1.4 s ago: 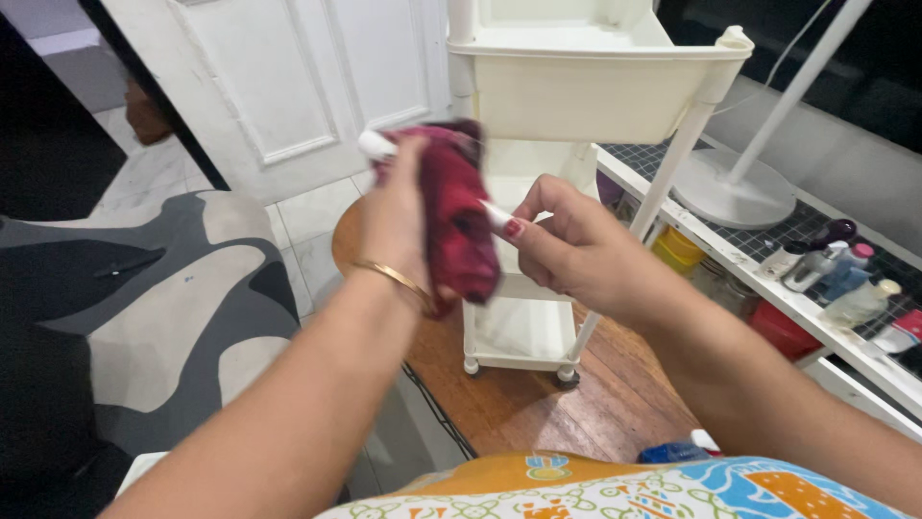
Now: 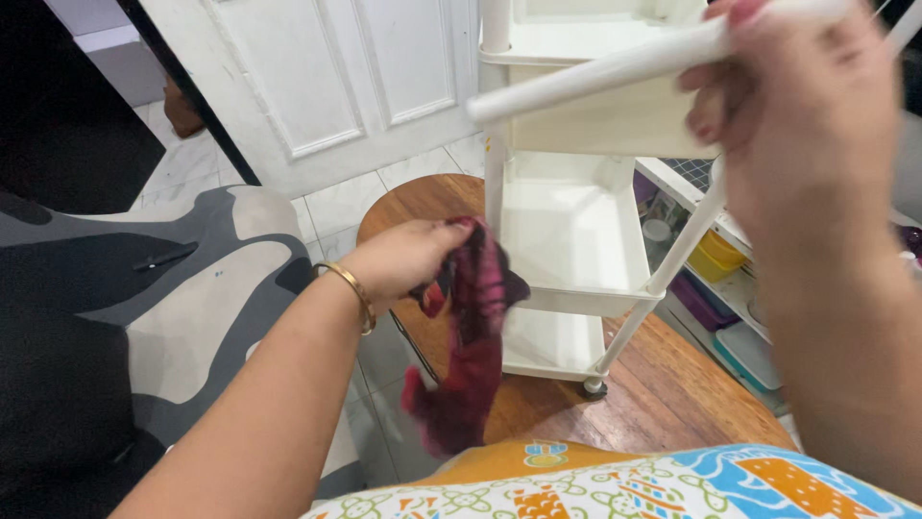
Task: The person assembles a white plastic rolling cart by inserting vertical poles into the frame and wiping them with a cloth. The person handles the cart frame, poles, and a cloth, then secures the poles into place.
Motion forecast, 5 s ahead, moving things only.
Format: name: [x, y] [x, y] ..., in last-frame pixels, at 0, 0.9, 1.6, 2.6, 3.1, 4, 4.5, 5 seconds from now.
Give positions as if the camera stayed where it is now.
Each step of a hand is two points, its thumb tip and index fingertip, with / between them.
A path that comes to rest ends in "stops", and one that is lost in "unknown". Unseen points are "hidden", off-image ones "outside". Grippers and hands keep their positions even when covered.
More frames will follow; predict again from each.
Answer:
dark red patterned cloth: [470, 329] [500, 288] [463, 257] [521, 247] [561, 288] [534, 263] [552, 281] [522, 291]
white plastic pole: [663, 58] [441, 195] [428, 207] [590, 134] outside outside outside outside
white plastic tiered rolling cart: [576, 209] [576, 209] [576, 209] [576, 209] [556, 190] [536, 189] [547, 188] [543, 184]
left hand: [467, 228]/[470, 262] [464, 161]/[494, 193] [397, 115]/[403, 144] [505, 95]/[521, 123] [713, 131]/[764, 24] [686, 112]/[630, 90] [629, 122]/[635, 69] [571, 182]/[549, 190]
right hand: [742, 28]/[735, 42] [482, 223]/[485, 219] [458, 238]/[464, 212] [601, 220]/[585, 193] outside outside outside outside

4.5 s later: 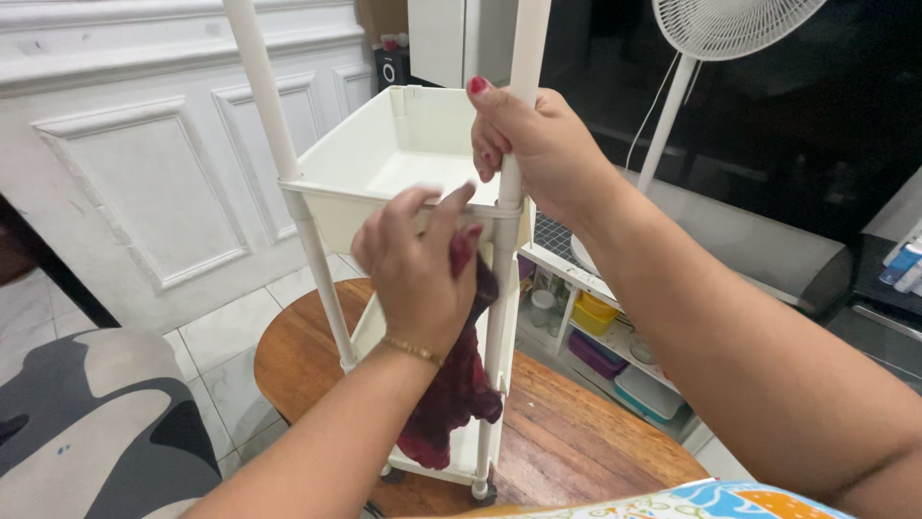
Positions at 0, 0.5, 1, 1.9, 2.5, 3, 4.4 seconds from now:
dark red patterned cloth: [454, 368] [431, 382] [424, 377] stops
white plastic pole: [524, 79] [499, 70] [494, 68] [493, 68] [453, 67] [419, 68] [365, 56]
left hand: [470, 235]/[463, 197] [446, 278]/[430, 287] [473, 213]/[432, 211] [506, 220]/[473, 210] [475, 230]/[456, 210] [443, 240]/[437, 218] [390, 209]/[385, 200]
right hand: [479, 78]/[508, 145] [451, 88]/[484, 147] [451, 57]/[478, 102] [446, 46]/[474, 110] [416, 41]/[466, 113] [381, 67]/[416, 115] [316, 46]/[355, 108]

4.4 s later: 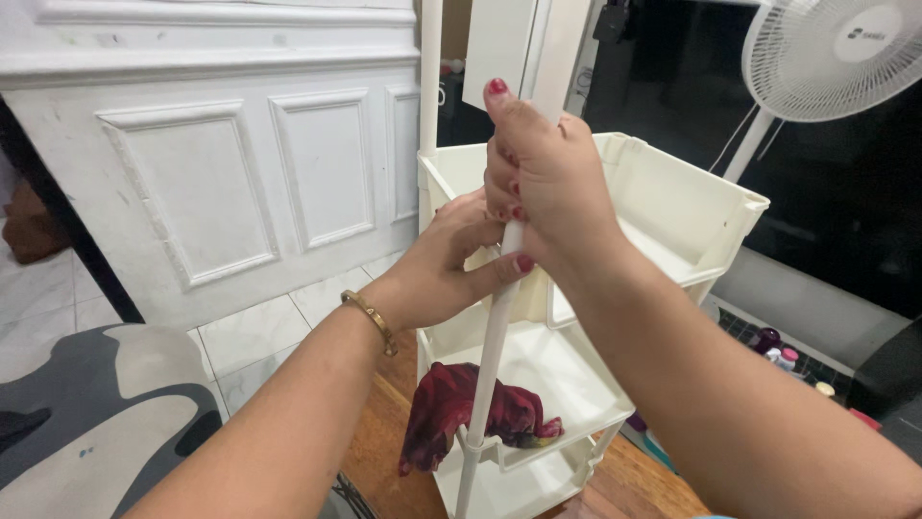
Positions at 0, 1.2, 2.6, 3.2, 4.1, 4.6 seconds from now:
white plastic pole: [545, 108] [533, 113] [497, 118] [499, 118] [489, 120] [481, 106]
white plastic tiered rolling cart: [540, 353] [551, 338] [542, 351] stops
left hand: [532, 265]/[516, 252] [520, 261]/[503, 234] [496, 254]/[488, 236] [495, 255]/[486, 230] [486, 247]/[480, 234] [483, 244]/[480, 230]
right hand: [494, 93]/[519, 159] [492, 114]/[511, 159] [454, 68]/[478, 124] [454, 83]/[473, 133] [451, 28]/[468, 85] [440, 57]/[483, 124]

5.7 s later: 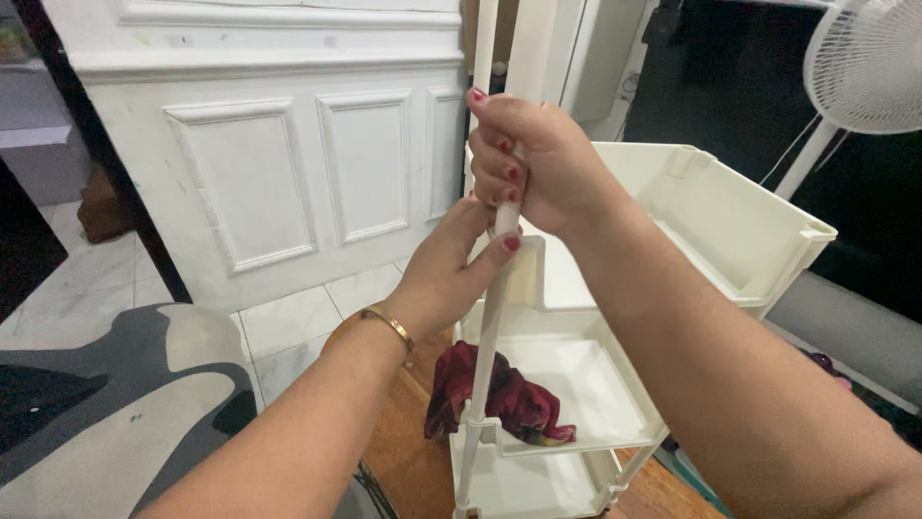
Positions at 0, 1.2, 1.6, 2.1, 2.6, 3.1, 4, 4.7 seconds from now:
white plastic pole: [521, 104] [529, 89] [526, 119] [528, 96] [534, 92] [511, 147] hidden hidden
left hand: [517, 238]/[516, 215] [514, 236]/[515, 215] [516, 238]/[516, 225] [517, 236]/[515, 218] [524, 236]/[514, 213] [446, 336]/[403, 286] outside outside
right hand: [486, 81]/[519, 141] [488, 46]/[513, 116] [489, 59]/[520, 120] [488, 55]/[511, 108] [508, 38]/[503, 86] [468, 199]/[517, 145] outside outside

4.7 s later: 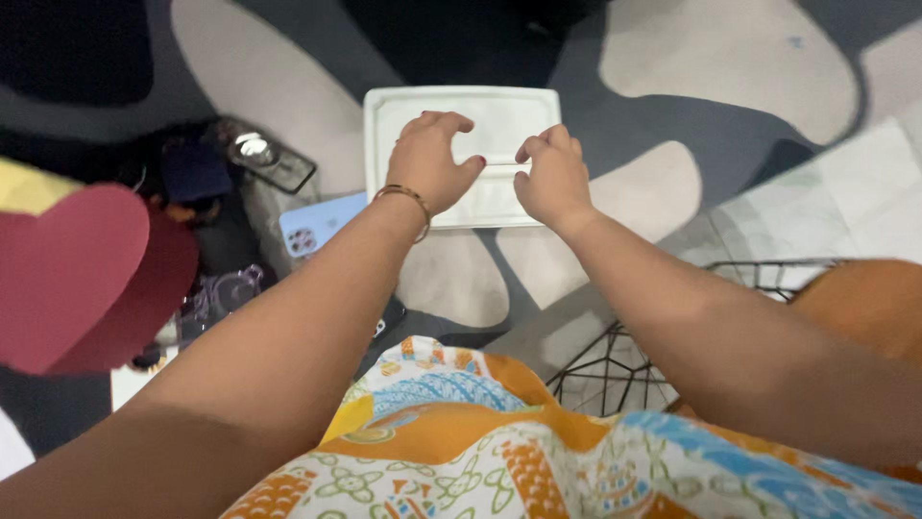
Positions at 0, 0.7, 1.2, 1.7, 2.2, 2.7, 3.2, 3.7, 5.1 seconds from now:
white plastic pole: [497, 172] [495, 182] [530, 123] outside outside outside outside outside outside
white plastic pole: [500, 159] [499, 174] [558, 109] outside outside outside outside stops
left hand: [477, 162]/[467, 127] [453, 188]/[443, 164] [535, 92]/[523, 107] outside outside outside outside outside outside
right hand: [523, 177]/[520, 163] [510, 202]/[500, 195] [535, 137]/[523, 136] [921, 368]/outside outside outside outside outside outside

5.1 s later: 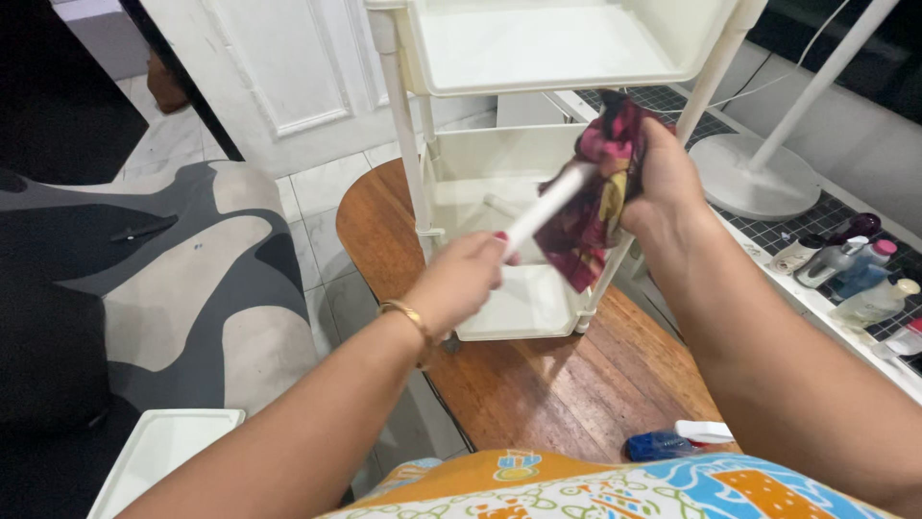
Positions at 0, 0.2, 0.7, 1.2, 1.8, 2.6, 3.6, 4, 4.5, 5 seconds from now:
dark red patterned cloth: [598, 187] [594, 180] [536, 240] [509, 245] [588, 220] [560, 256] [531, 304] [541, 299] [526, 281] [525, 275]
white plastic pole: [547, 206] [518, 164] hidden hidden [582, 217] [583, 190] [512, 251] [544, 242] [539, 232] [523, 215]
left hand: [496, 237]/[511, 261] [503, 193]/[503, 224] [538, 202]/[536, 216] [493, 219]/[502, 234] [547, 230]/[534, 268] [551, 206]/[540, 241] [494, 215]/[487, 235] [507, 205]/[507, 194] [492, 186]/[497, 175] [471, 168]/[477, 158]
right hand: [636, 116]/[609, 123] [615, 127]/[592, 127] [567, 246]/[564, 235] [549, 203]/[515, 202] [621, 147]/[611, 155] [576, 161]/[569, 171] [521, 293]/[538, 250] [509, 265]/[528, 236] [518, 256]/[534, 215] [530, 251]/[548, 215]

